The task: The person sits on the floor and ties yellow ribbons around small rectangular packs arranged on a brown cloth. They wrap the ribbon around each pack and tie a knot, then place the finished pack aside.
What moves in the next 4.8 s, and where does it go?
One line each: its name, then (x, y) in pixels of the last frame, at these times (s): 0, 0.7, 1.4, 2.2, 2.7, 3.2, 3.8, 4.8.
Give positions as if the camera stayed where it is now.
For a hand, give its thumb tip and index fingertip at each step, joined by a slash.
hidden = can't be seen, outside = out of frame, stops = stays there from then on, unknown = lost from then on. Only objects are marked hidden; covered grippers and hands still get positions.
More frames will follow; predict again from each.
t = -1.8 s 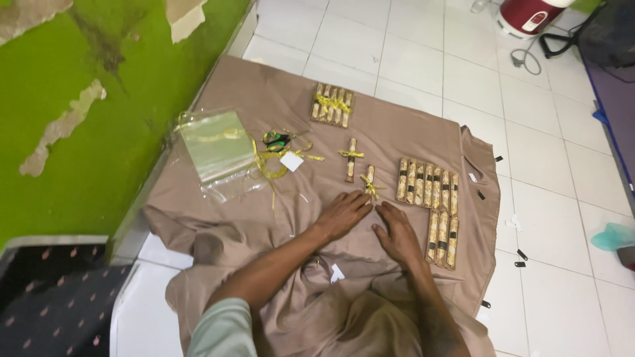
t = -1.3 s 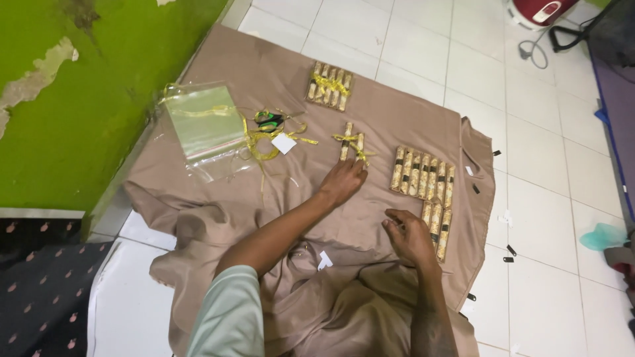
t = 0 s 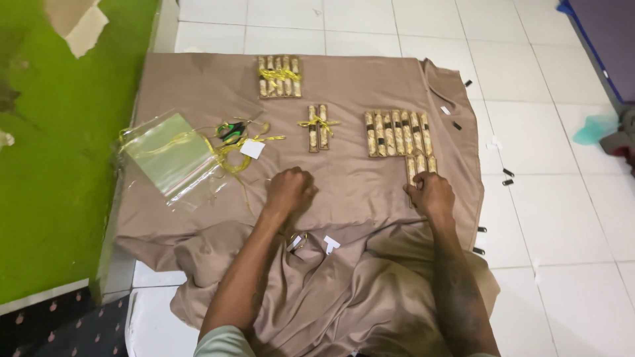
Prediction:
gold pack with black band: (412, 178) (366, 188) (349, 196) (349, 191) (367, 179) (359, 182) (339, 186) (343, 186)
yellow ribbon strip: (271, 138) (271, 138) (271, 138) (275, 146) (340, 171) (340, 180) (354, 183) (351, 174)
left hand: (314, 191)/(310, 187) (315, 183)/(311, 177) (345, 191)/(348, 183) (301, 164)/(306, 162) (329, 178)/(334, 170) (322, 174)/(324, 171) (335, 186)/(327, 196) (329, 189)/(331, 156)
right hand: (408, 188)/(415, 182) (369, 199)/(370, 189) (349, 209)/(350, 198) (359, 205)/(357, 195) (376, 193)/(378, 184) (372, 198)/(372, 190) (350, 202)/(348, 196) (361, 195)/(359, 186)

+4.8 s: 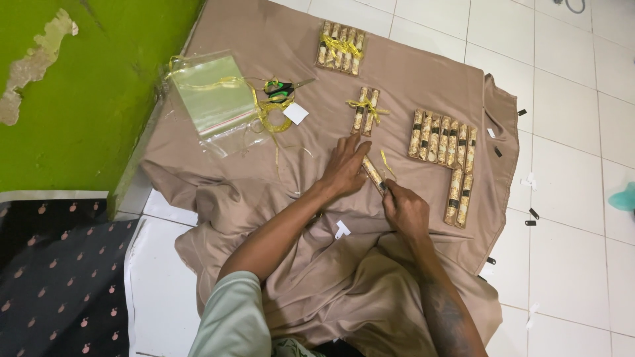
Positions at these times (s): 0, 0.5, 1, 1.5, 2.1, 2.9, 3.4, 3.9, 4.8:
gold pack with black band: (376, 178) (378, 179) (374, 175) (374, 176) (376, 179) (379, 180) (380, 184) (379, 185) (383, 190)
left hand: (358, 177)/(370, 144) (368, 169)/(370, 162) (363, 165)/(362, 154) (362, 168)/(361, 160) (364, 175)/(364, 171) (368, 180)/(370, 175) (377, 187)/(372, 186) (376, 188)/(375, 186) (376, 193)/(377, 187)
right hand: (388, 192)/(388, 182) (411, 185)/(421, 175) (386, 191)/(387, 187) (389, 191)/(390, 187) (386, 192)/(392, 192) (390, 188)/(394, 180) (383, 188)/(382, 182) (382, 189)/(384, 183) (408, 183)/(416, 177)

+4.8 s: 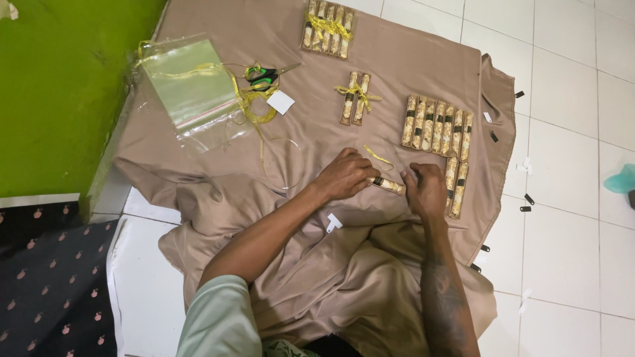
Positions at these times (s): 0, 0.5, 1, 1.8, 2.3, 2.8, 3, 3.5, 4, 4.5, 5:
gold pack with black band: (378, 181) (376, 180) (373, 178) (374, 178) (376, 179) (376, 180) (378, 180) (378, 179) (389, 159) (366, 166) (367, 171)
yellow ribbon strip: (382, 163) (382, 163) (382, 163) (382, 163) (382, 163) (382, 163) (382, 163) (382, 163) (367, 170) (367, 174) (366, 160)
left hand: (371, 185)/(371, 179) (346, 178)/(349, 170) (357, 178)/(357, 165) (350, 177)/(356, 165) (361, 179)/(360, 172) (366, 186)/(368, 181) (369, 183)/(365, 182) (372, 182)/(368, 181) (357, 181)/(363, 175) (358, 189)/(355, 189) (366, 162)/(366, 160)
right hand: (404, 174)/(411, 167) (412, 173)/(413, 170) (398, 175)/(394, 163) (378, 186)/(375, 173) (379, 185)/(378, 175) (378, 184)/(378, 175) (378, 189)/(381, 176) (379, 188)/(379, 182) (391, 174)/(394, 171) (369, 177)/(371, 174) (368, 177)/(369, 175)

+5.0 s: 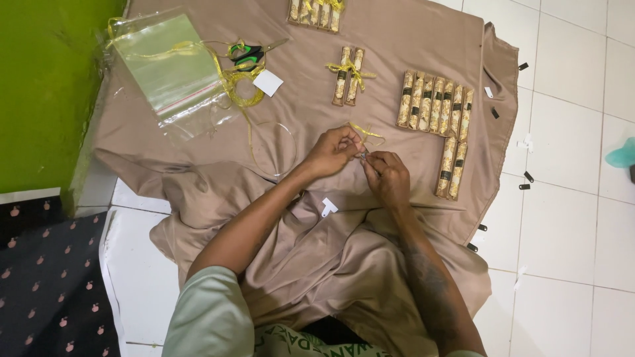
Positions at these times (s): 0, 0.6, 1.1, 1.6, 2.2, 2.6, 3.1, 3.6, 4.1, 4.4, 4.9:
yellow ribbon strip: (361, 144) (358, 157) (356, 153) (356, 156) (357, 183) (363, 176) (379, 164) (366, 150) (378, 151) (376, 151) (373, 147)
left hand: (361, 146)/(361, 143) (355, 165)/(354, 160) (352, 137)/(351, 134) (364, 131)/(359, 142) (362, 171)/(359, 165) (360, 159)/(355, 158) (359, 163)/(355, 161) (363, 144)/(364, 127) (377, 152)/(381, 147) (379, 154)/(381, 150) (375, 139)/(374, 136)
right hand: (363, 161)/(364, 159) (368, 166)/(368, 164) (368, 167)/(367, 163) (385, 169)/(380, 164) (362, 202)/(370, 198) (371, 200)/(379, 196) (403, 170)/(408, 172) (386, 176)/(387, 146) (373, 159)/(368, 159) (366, 164)/(374, 150) (334, 181)/(346, 172)

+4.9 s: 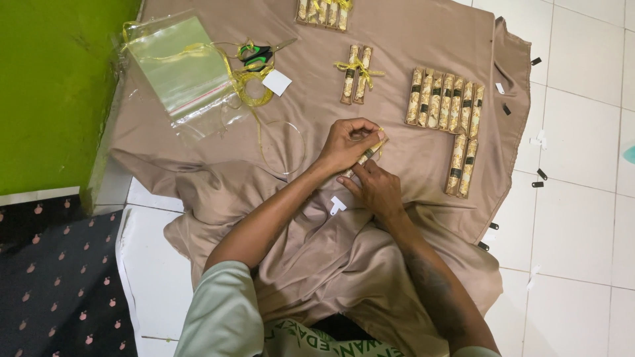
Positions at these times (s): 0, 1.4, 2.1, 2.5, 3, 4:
left hand: (383, 136)/(383, 133) (386, 153)/(392, 151) (392, 146)/(393, 143) (390, 145)/(386, 138) (388, 146)/(389, 148) (383, 150)/(384, 150)
right hand: (342, 179)/(355, 170) (363, 180)/(365, 176) (384, 162)/(394, 145) (387, 151)/(385, 152) stops

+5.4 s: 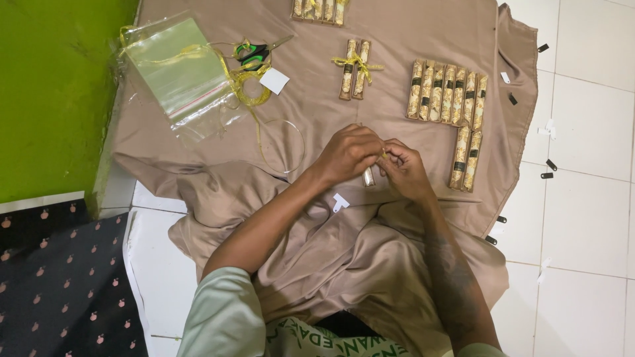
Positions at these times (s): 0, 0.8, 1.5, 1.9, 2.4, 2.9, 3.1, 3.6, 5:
yellow ribbon strip: (383, 155) (368, 155) (366, 155) (365, 156) (364, 160) (365, 159) (366, 158) (366, 159) (372, 159)
left hand: (381, 152)/(375, 158) (324, 160)/(322, 160) (361, 160)/(362, 150) (359, 158)/(357, 158) (357, 161)/(351, 161) (353, 160)/(353, 162) (352, 158)/(353, 161) (357, 165)/(359, 164) (373, 165)/(369, 163)
right hand: (375, 158)/(374, 156) (413, 157)/(421, 165) (373, 167)/(373, 155) (371, 163)/(372, 159) (371, 163)/(372, 162) (376, 157)/(380, 159) (376, 156)/(379, 158) (379, 155)/(379, 155) (382, 154)/(385, 157)

